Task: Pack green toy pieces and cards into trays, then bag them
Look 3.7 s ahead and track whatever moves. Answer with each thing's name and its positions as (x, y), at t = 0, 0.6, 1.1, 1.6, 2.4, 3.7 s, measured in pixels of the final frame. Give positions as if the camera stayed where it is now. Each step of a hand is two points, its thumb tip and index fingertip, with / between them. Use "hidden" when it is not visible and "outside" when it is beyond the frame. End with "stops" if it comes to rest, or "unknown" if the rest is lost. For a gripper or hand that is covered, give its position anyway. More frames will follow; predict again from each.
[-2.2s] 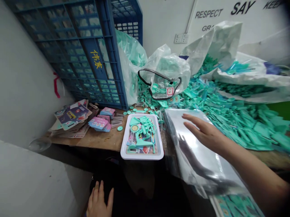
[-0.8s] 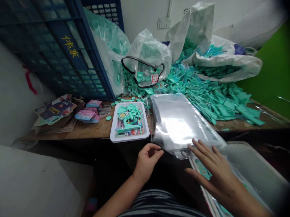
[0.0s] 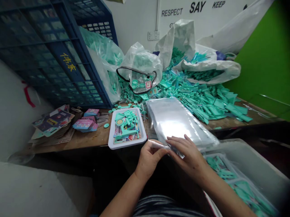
left hand: (166, 148)/(163, 146) (169, 147)/(168, 149) (175, 147)/(172, 150) (173, 146)/(169, 150) (170, 132)/(172, 132) (185, 132)/(190, 127)
right hand: (170, 150)/(165, 143) (175, 148)/(167, 145) (180, 145)/(181, 150) unknown

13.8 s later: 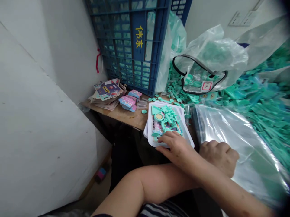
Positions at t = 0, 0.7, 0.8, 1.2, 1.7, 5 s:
white tray filled with green toys and cards: (169, 125) (167, 124) (167, 125) (168, 125) (168, 124) (176, 118)
right hand: (159, 145)/(159, 142) (157, 144)/(156, 145) (157, 143)/(156, 145) (158, 142)/(156, 146) (158, 143)/(156, 145) (193, 118)/(190, 115)

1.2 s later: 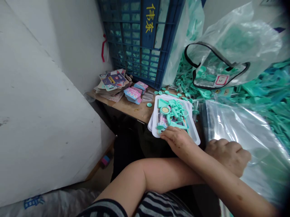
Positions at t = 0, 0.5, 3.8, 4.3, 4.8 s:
white tray filled with green toys and cards: (174, 119) (174, 119) (183, 113) (210, 108) outside
clear plastic bag: (246, 143) (246, 143) hidden (263, 164) hidden
right hand: (162, 135)/(160, 139) (162, 136)/(160, 139) (202, 114)/(199, 111) (237, 111)/(231, 109) outside

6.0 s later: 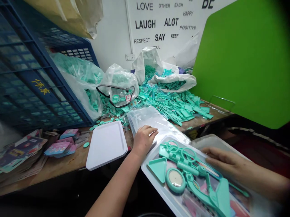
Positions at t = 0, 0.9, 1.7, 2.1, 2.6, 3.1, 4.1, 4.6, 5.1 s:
white tray filled with green toys and cards: hidden (192, 168) (168, 154) (163, 150) (161, 147) (160, 146) (150, 142) stops
clear plastic bag: (156, 128) (155, 128) (158, 135) (156, 133) (155, 134) (156, 138) (150, 138) stops
left hand: (157, 132)/(158, 131) (155, 138)/(159, 134) (156, 141)/(160, 137) (152, 139)/(156, 135) (149, 144)/(150, 135) (145, 160)/(135, 146) (129, 147)/(128, 141) (132, 146)/(133, 142) (134, 147)/(136, 144)

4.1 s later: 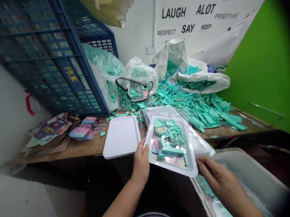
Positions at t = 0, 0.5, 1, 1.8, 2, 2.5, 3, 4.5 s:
white tray filled with green toys and cards: (169, 144) (171, 143) (171, 143) (173, 141) (172, 139) (170, 138) (173, 134) (184, 139)
clear plastic bag: (171, 140) (171, 142) (172, 142) (173, 140) (173, 139) (171, 138) (173, 136) (184, 147)
left hand: (147, 144)/(145, 138) (151, 144)/(151, 140) (153, 147)/(154, 143) (152, 148)/(151, 140) (159, 155)/(151, 139) (164, 162)/(155, 141) (160, 151)/(152, 144) (165, 157)/(170, 156)
right hand: (196, 164)/(192, 162) (181, 163)/(183, 142) (171, 156)/(173, 135) (180, 166)/(183, 145) (181, 164)/(183, 145) (178, 148)/(176, 144) (175, 150)/(173, 155) (212, 165)/(216, 154)

